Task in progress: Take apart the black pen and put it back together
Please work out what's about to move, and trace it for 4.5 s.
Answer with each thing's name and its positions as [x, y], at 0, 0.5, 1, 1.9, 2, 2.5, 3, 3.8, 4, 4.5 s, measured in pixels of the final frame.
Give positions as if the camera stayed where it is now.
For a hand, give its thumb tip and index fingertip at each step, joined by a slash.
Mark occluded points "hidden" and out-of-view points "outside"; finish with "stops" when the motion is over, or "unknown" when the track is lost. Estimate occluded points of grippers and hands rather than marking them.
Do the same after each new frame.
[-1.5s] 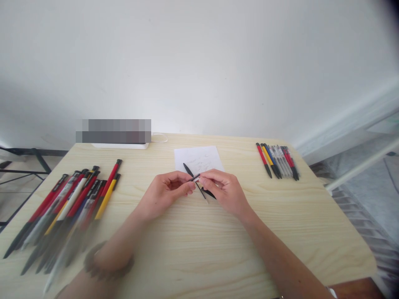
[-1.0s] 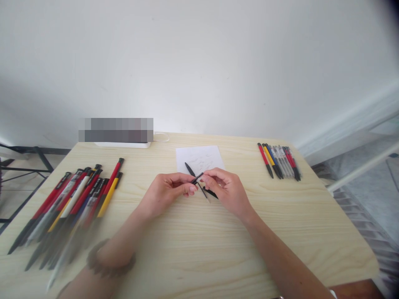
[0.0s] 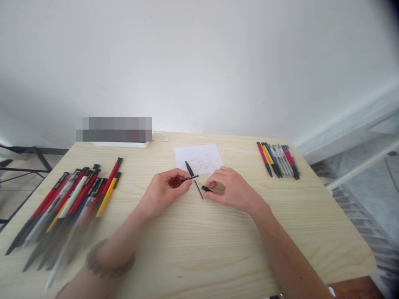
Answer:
black pen barrel: [211, 191] [214, 183] [210, 167] [207, 169] [208, 168] [206, 169] [209, 167] [208, 168] stops
left hand: [192, 182]/[190, 182] [193, 179]/[192, 177] [193, 180]/[192, 179] [193, 184]/[193, 177] [193, 184]/[193, 176] [190, 176]/[189, 174] [192, 183]/[194, 173] [191, 181]/[194, 175] [189, 177]/[192, 171] [188, 176]/[191, 172]
right hand: [207, 194]/[208, 190] [212, 177]/[209, 176] [223, 162]/[220, 158] [220, 164]/[218, 159] [220, 165]/[218, 159] [214, 170]/[214, 165] [217, 166]/[216, 159] [217, 167]/[215, 159] stops

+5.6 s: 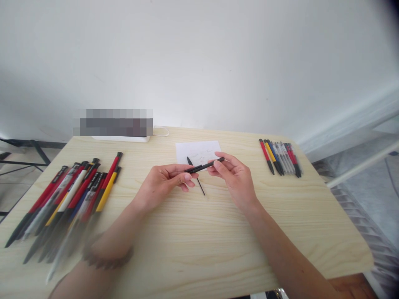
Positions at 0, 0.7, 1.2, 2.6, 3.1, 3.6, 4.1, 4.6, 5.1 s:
black pen barrel: [209, 164] [209, 165] [213, 164] [211, 179] [212, 180] [218, 175] [223, 186] [220, 182] [209, 169]
black pen clicker with clip: [189, 171] [188, 171] [189, 170] [194, 175] [195, 173] [196, 170] [198, 178] [198, 184] [177, 171]
left hand: [193, 175]/[196, 169] [193, 177]/[194, 171] [192, 174]/[191, 172] [199, 180]/[198, 177] [197, 177]/[195, 192] [199, 172]/[198, 187] [213, 189]/[205, 188] [214, 197]/[205, 193] [195, 177]/[190, 174]
right hand: [217, 164]/[215, 154] [216, 165]/[215, 158] [221, 161]/[220, 155] [202, 179]/[200, 184] [200, 176]/[207, 193] [208, 170]/[202, 176] [233, 158]/[225, 168] [233, 162]/[224, 168] [225, 162]/[220, 155]

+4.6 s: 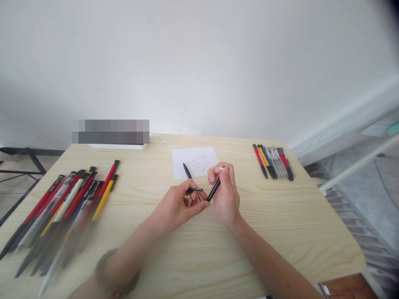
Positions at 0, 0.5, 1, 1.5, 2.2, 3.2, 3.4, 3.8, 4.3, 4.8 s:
black pen barrel: [214, 189] [204, 175] [199, 173] [201, 173] [209, 171] stops
black pen clicker with clip: [193, 190] [173, 178] [168, 177] [168, 177] [175, 179] [190, 179] [189, 176] stops
left hand: [209, 203]/[200, 199] [190, 184]/[186, 180] [186, 180]/[182, 179] [188, 180]/[173, 187] [193, 185]/[175, 189] [193, 182]/[194, 179] [189, 180]/[191, 175] stops
right hand: [226, 168]/[217, 174] [219, 168]/[214, 162] [218, 172]/[211, 165] [217, 173]/[213, 169] [217, 169]/[213, 164] [219, 167]/[215, 162] [220, 167]/[216, 162] [218, 168]/[214, 162] stops

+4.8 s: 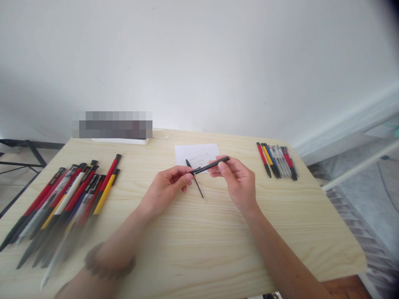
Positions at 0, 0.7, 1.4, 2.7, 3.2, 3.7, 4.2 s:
black pen barrel: [213, 164] [211, 168] [206, 167] [206, 168] [206, 170] [206, 171] [203, 168]
right hand: [222, 165]/[217, 159] [219, 168]/[214, 160] [217, 172]/[213, 170] [222, 169]/[223, 164] [221, 170]/[224, 164] [220, 172]/[219, 165] [214, 171]/[209, 169]

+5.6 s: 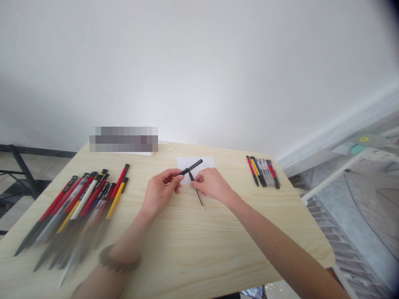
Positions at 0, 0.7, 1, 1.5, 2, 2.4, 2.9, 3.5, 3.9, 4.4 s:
black pen barrel: [193, 166] [196, 174] [197, 176] [198, 176] [201, 175] [201, 174] [201, 177] [203, 178] [203, 178] [198, 180]
black pen clicker with clip: [181, 173] [182, 177] [183, 178] [183, 179] [187, 180] [186, 180] [189, 183] [188, 184] [191, 185] [180, 185]
black pen tip with ink refill: [193, 179] [226, 165] [231, 162] [233, 162] [223, 163] [223, 163] [221, 166] [222, 169] [222, 167] [216, 173]
left hand: [185, 176]/[183, 174] [186, 180]/[185, 178] [186, 181]/[184, 179] [186, 182]/[184, 180] [190, 183]/[188, 181] [190, 184]/[189, 180] [192, 187]/[192, 182] [192, 187]/[191, 184] [194, 188]/[195, 186] [192, 184]/[195, 178]
right hand: [194, 184]/[197, 191] [225, 164]/[223, 167] [232, 161]/[229, 162] [232, 162]/[229, 163] [217, 169]/[215, 166] [217, 170]/[213, 166] [215, 172]/[213, 170] [220, 171]/[212, 170] [218, 171]/[213, 167] [213, 175]/[212, 172]

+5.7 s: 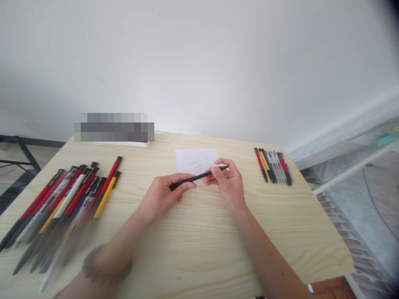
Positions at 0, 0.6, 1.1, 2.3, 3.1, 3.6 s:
black pen barrel: [196, 178] [194, 176] [194, 176] [192, 175] [199, 177] [207, 172]
black pen clicker with clip: [176, 184] [175, 183] [175, 183] [175, 184] [179, 186] [194, 178]
black pen tip with ink refill: [218, 169] [214, 168] [215, 167] [211, 166] [216, 169] [224, 165]
left hand: [195, 184]/[196, 179] [194, 181]/[196, 177] [193, 182]/[195, 177] [193, 182]/[194, 176] [196, 185]/[195, 176] [192, 183]/[199, 170]
right hand: [214, 169]/[215, 164] [224, 165]/[212, 155] [224, 164]/[212, 158] [220, 165]/[215, 156] [221, 165]/[216, 172] [234, 160]/[229, 158]

